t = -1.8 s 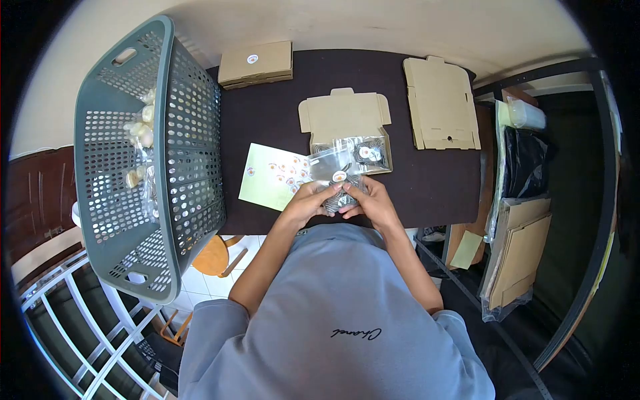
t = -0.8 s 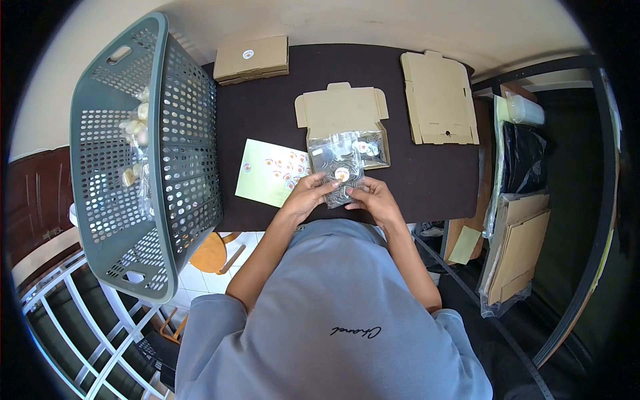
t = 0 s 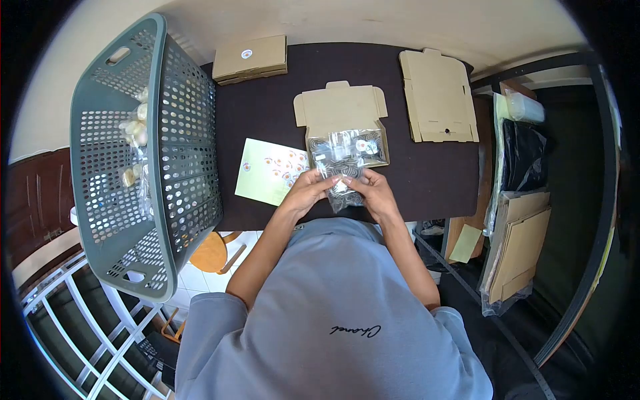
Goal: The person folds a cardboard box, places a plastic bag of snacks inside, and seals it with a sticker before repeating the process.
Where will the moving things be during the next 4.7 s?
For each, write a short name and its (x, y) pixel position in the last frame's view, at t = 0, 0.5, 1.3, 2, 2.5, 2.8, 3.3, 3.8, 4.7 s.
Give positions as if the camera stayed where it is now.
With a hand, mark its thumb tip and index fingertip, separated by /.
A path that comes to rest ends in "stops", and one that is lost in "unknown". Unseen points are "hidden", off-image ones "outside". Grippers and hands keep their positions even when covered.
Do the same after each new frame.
clear plastic snack bag: (339, 175) (333, 161) (350, 153) (357, 157) (372, 152) (364, 151) (357, 159) stops
left hand: (337, 181)/(338, 172) (331, 167)/(329, 154) (322, 158)/(316, 156) (349, 139)/(342, 131) (349, 140)/(351, 130) (340, 161)/(346, 152) (300, 120)/(288, 118) (309, 117)/(298, 121) (302, 124)/(300, 128)
right hand: (346, 179)/(343, 174) (352, 177)/(350, 165) (372, 152)/(378, 135) (352, 167)/(363, 146) (353, 166)/(363, 146) (354, 165)/(361, 146) (388, 109)/(393, 109) (385, 109)/(392, 113) (388, 122)/(391, 119)

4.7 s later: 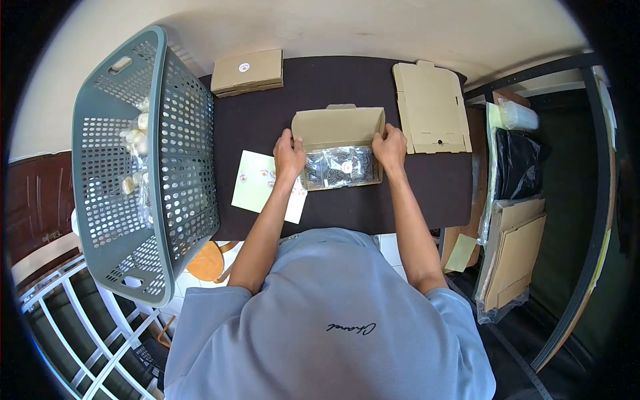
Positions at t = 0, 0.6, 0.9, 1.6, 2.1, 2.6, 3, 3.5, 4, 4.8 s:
brown cardboard mailer box: (340, 148) (342, 158) (338, 155) (338, 169) (341, 172) (341, 176) (339, 174) (343, 154) stops
left hand: (297, 137)/(295, 141) (302, 149)/(298, 152) (299, 143)/(297, 146) (299, 160)/(296, 160) (305, 172)/(301, 168) (314, 188)/(306, 165) (320, 191)/(321, 170) (322, 170)/(316, 150) stops
right hand: (380, 135)/(383, 132) (381, 153)/(383, 149) (378, 147)/(380, 146) (376, 160)/(381, 160) (378, 171)/(386, 152) (381, 190)/(378, 168) (351, 197)/(361, 170) (344, 178)/(345, 154) stops

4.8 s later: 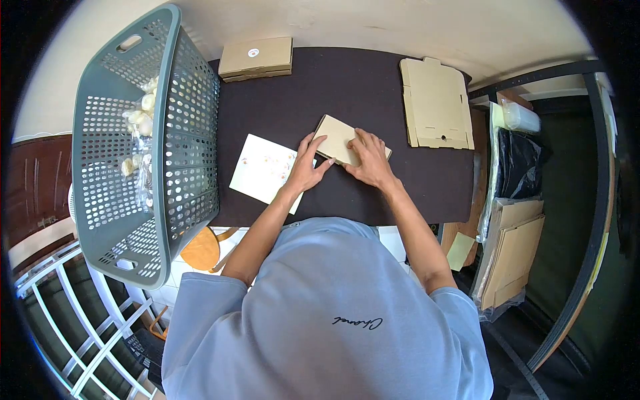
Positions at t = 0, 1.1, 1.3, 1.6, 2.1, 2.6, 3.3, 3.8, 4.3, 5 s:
right hand: (348, 166)/(351, 144) (347, 165)/(351, 143) (347, 165)/(350, 143) (348, 165)/(351, 143) (347, 166)/(350, 142) (342, 162)/(349, 143) (344, 166)/(347, 143) (345, 163)/(353, 145) (344, 162)/(355, 135) (354, 162)/(377, 139)

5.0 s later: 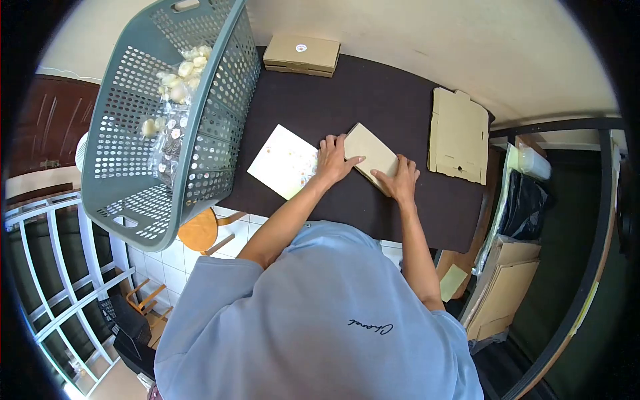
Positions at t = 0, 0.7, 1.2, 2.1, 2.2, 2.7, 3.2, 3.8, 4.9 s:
round white sticker: hidden hidden hidden hidden hidden (321, 176) (321, 190) (380, 142) (378, 143)
left hand: (362, 159)/(344, 137) (360, 153)/(342, 133) (305, 148)/(302, 145) (299, 187)/(303, 176) (304, 188)/(310, 177) (306, 187)/(317, 175) (307, 188)/(319, 176) (362, 153)/(370, 139) (368, 154)/(376, 144)
right hand: (375, 174)/(400, 157) (394, 166)/(413, 162) (390, 155)/(409, 147) (324, 185)/(329, 182) (322, 185)/(328, 181) (325, 185)/(327, 183) (328, 193)/(330, 192) (383, 146)/(382, 149) (377, 139)/(390, 146)

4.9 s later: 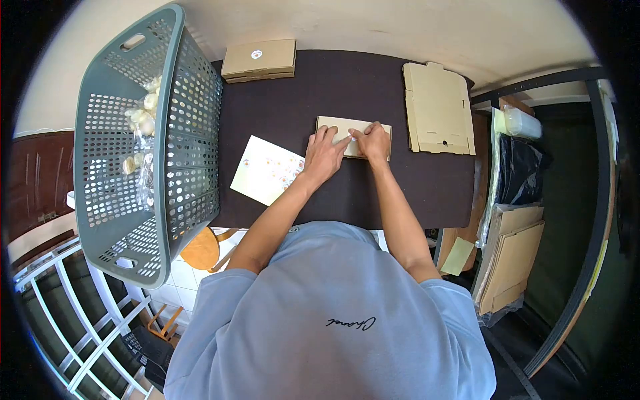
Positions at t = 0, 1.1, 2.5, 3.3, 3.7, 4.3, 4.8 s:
brown cardboard mailer box: (353, 138) (354, 138) (266, 51) (257, 51) stops
round white sticker: (352, 135) (354, 136) (259, 46) stops
flat cardboard box blank: (439, 109) (439, 109) (439, 109) (439, 109) (437, 111) (440, 108) (430, 138)
left hand: (343, 148)/(349, 137) (344, 157)/(351, 142) (244, 172)/(249, 164) (290, 141)/(297, 137) (407, 135)/(399, 132) (413, 129)/(406, 126) (401, 166)/(403, 156)
right hand: (351, 130)/(367, 134) (356, 131)/(367, 139) (297, 55)/(300, 55) (458, 125)/(469, 127) (469, 141)/(475, 137) (478, 136)/(480, 136) (458, 174)/(456, 170)

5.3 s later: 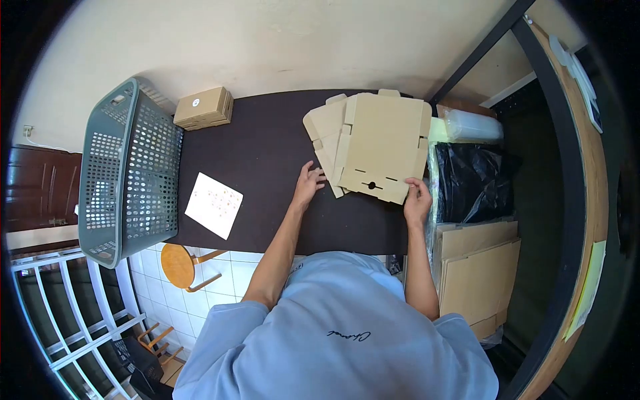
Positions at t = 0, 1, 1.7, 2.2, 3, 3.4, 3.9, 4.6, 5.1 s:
flat cardboard box blank: (384, 146) (362, 134) stops
flat cardboard box blank: (328, 138) (288, 188) (290, 182) (288, 184) (287, 177) (285, 177) (285, 176) stops
left hand: (317, 168)/(313, 162) (267, 229)/(271, 215) (264, 213)/(270, 211) (279, 216)/(278, 215) (281, 214)/(279, 220) (281, 211)/(276, 220) (284, 215)/(280, 217) (284, 217)/(278, 213) (229, 228)/(225, 221)
right hand: (412, 186)/(408, 181) (331, 185)/(325, 185) (339, 185)/(331, 180) (323, 200)/(323, 197) (316, 211)/(321, 201) (314, 207)/(318, 194) (310, 208)/(310, 207) (307, 208)/(308, 207) (304, 211)/(303, 208)

